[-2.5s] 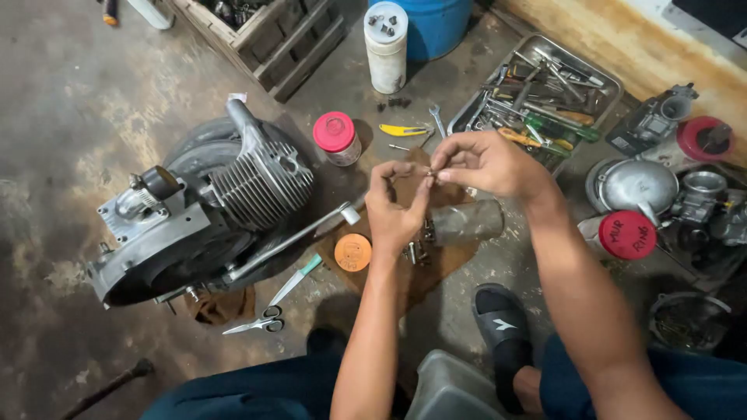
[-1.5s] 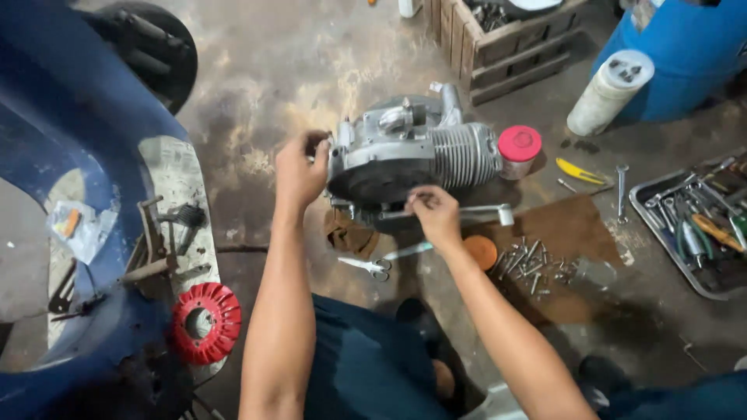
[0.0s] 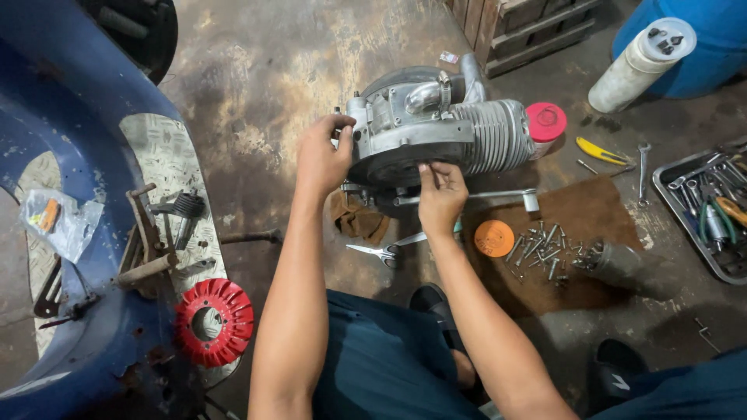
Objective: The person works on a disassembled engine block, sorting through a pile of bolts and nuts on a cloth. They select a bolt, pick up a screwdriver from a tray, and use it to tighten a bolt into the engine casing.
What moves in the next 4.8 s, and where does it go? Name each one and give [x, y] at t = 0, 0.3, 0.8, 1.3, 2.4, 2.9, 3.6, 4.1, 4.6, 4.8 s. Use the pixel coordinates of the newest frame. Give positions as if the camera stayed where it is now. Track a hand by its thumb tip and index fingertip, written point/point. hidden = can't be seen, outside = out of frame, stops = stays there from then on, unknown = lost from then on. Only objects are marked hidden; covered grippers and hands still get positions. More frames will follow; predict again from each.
left hand: [346, 131]/[354, 125] [349, 132]/[356, 127] [351, 136]/[358, 132] [361, 129]/[369, 109] [520, 241]/[517, 241] [509, 250]/[508, 241] [511, 238]/[506, 235] [524, 242]/[513, 238] [523, 246]/[512, 242] [520, 247]/[513, 245]
right hand: [422, 167]/[431, 166] [423, 167]/[430, 167] [418, 166]/[426, 169] [444, 205]/[447, 205] [522, 275]/[525, 271] [533, 275]/[535, 271] [606, 285]/[611, 236] [605, 283]/[596, 235] [608, 283]/[599, 237] [604, 289]/[598, 238]

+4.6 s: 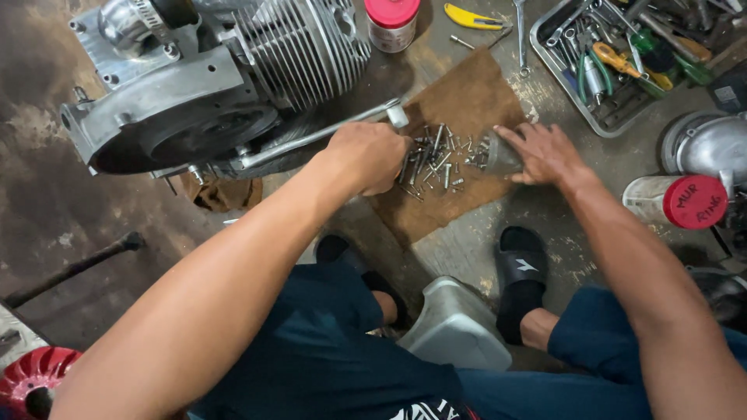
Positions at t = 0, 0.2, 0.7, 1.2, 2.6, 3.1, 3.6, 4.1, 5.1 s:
clear plastic jar: [514, 154] [510, 157] [504, 158] [506, 160] [499, 172] [504, 173] [511, 171] [517, 173] [517, 167]
pile of bolts and nuts: [433, 159] [433, 159] [433, 159] [453, 155] hidden [449, 178] stops
left hand: [390, 170]/[379, 167] [387, 171]/[382, 169] [394, 172]/[395, 173] [449, 152]/[454, 150] [592, 136]/[597, 123] [588, 129]/[600, 112] [556, 102]/[567, 84] [453, 135]/[457, 126] [443, 145]/[447, 140]
right hand: [513, 178]/[501, 129] [508, 188]/[500, 131] [502, 184]/[492, 131] [502, 189]/[495, 130] [490, 196]/[502, 158] [493, 199]/[500, 145] [501, 198]/[503, 144] [508, 198]/[512, 144] [513, 191]/[518, 140]

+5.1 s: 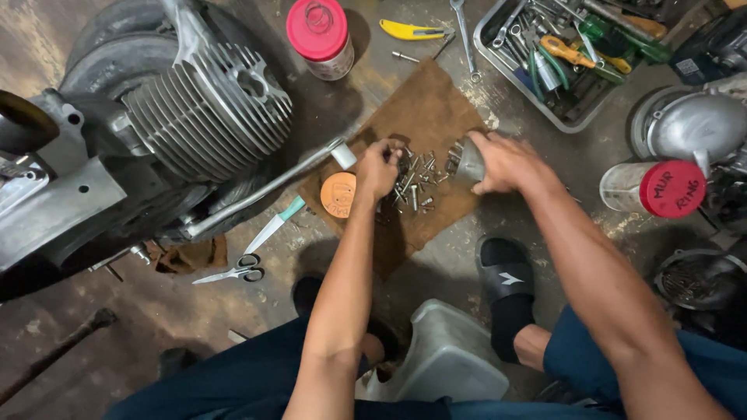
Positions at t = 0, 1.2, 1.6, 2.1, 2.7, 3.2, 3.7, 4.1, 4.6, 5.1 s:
pile of bolts and nuts: [416, 178] [428, 173] [430, 173] [425, 176] [430, 176] [425, 175] [429, 174] [429, 172] [423, 173] [431, 180]
left hand: [400, 155]/[403, 149] [408, 165]/[409, 152] [420, 165]/[427, 154] [408, 157]/[399, 143] [433, 157]/[439, 149] [410, 147]/[414, 142] [415, 169]/[419, 152] [410, 167]/[410, 157] [397, 145]/[400, 144] [426, 152]/[429, 151]

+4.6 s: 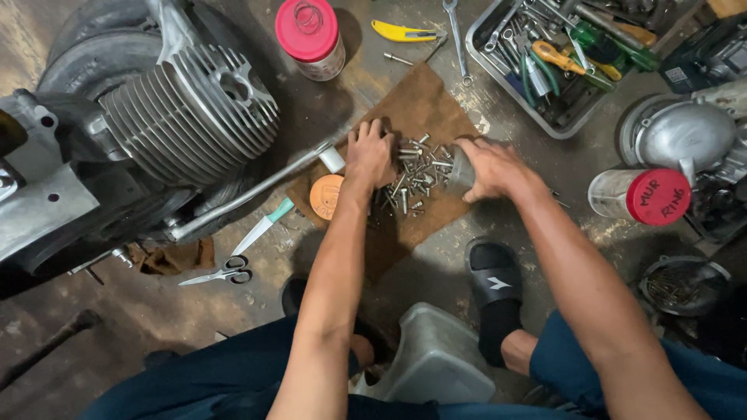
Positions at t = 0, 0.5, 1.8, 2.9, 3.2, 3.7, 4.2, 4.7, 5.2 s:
clear plastic jar: [467, 170] [467, 174] [475, 173] [493, 206] stops
pile of bolts and nuts: [416, 175] [424, 182] [412, 178] [396, 175] [399, 171] [416, 215] stops
socket-head bolt: hidden hidden hidden hidden hidden [445, 170] [501, 246] [480, 251] [540, 409]
left hand: [390, 146]/[393, 145] [419, 154]/[423, 154] [398, 148]/[396, 143] [360, 174]/[363, 168] [363, 175]/[371, 170] [430, 167]/[446, 151] [482, 248]/[485, 228] [490, 248]/[498, 224] [522, 383]/[536, 343]
right hand: [466, 200]/[458, 141] [463, 203]/[458, 145] [453, 200]/[460, 144] [395, 227]/[393, 216] [392, 225]/[391, 207] [458, 181]/[457, 182] [531, 266]/[523, 273] [523, 288]/[520, 297] outside

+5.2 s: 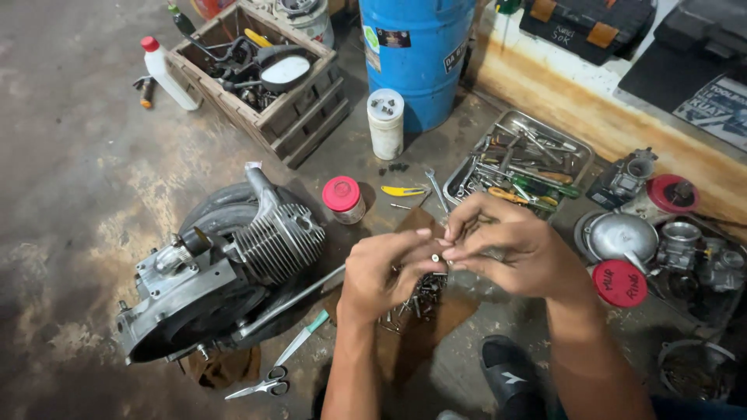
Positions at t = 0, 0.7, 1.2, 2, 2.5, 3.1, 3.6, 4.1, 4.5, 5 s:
socket-head bolt: [435, 257] [446, 286] [445, 265] [444, 200] [472, 196] [488, 183] [486, 171] [485, 174] [507, 175] [506, 171]
left hand: [433, 259]/[426, 233] [450, 287]/[434, 272] [445, 274]/[428, 232] [440, 206]/[441, 198] [470, 194]/[472, 189] [483, 184]/[487, 178] [483, 172]/[485, 165] [482, 175]/[483, 169] [504, 177]/[505, 170] [515, 176]/[510, 166]
right hand: [449, 264]/[457, 264] [462, 288]/[464, 290] [461, 279]/[469, 276] [616, 150]/[606, 144] [587, 187]/[585, 191] [543, 171]/[540, 167] [525, 166]/[526, 168] [530, 149]/[536, 149] [544, 152]/[541, 141] [549, 151]/[541, 145]

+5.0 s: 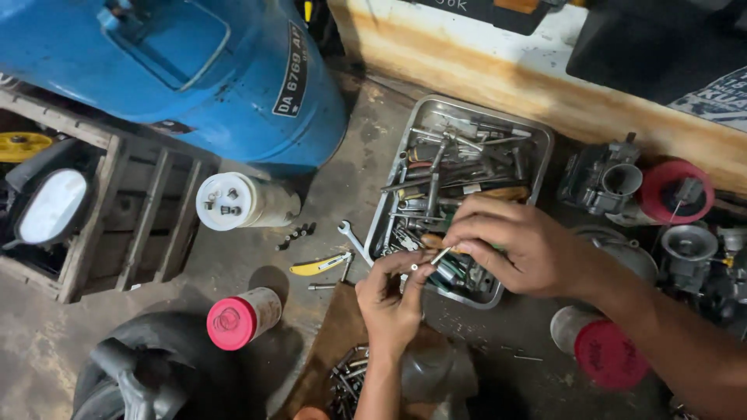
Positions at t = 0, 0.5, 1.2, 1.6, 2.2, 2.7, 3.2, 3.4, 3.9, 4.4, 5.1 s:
socket-head bolt: [414, 267] [415, 267] [373, 264] [366, 271] [374, 274] [373, 275] [379, 278] [380, 277] [379, 280] [381, 280] [389, 282]
green-handled screwdriver: [463, 226] [463, 226] [463, 226] [463, 226] [463, 226] [466, 219] [467, 195] [461, 194] [466, 195] stops
left hand: [431, 270]/[418, 259] [426, 269]/[420, 260] [366, 266]/[367, 258] [362, 271]/[363, 267] [370, 274]/[369, 271] [379, 277]/[379, 273] [385, 278]/[386, 273] [385, 278]/[386, 274] [385, 281]/[387, 277] [389, 281]/[389, 277] [394, 286]/[392, 273]
right hand: [465, 251]/[449, 244] [465, 257]/[447, 249] [475, 207]/[476, 205] [488, 219]/[488, 217] [477, 218]/[485, 213] [427, 254]/[415, 230] [427, 244]/[419, 221] [418, 255]/[420, 222] [429, 246]/[417, 217] [429, 230]/[417, 208] [420, 236]/[420, 213]

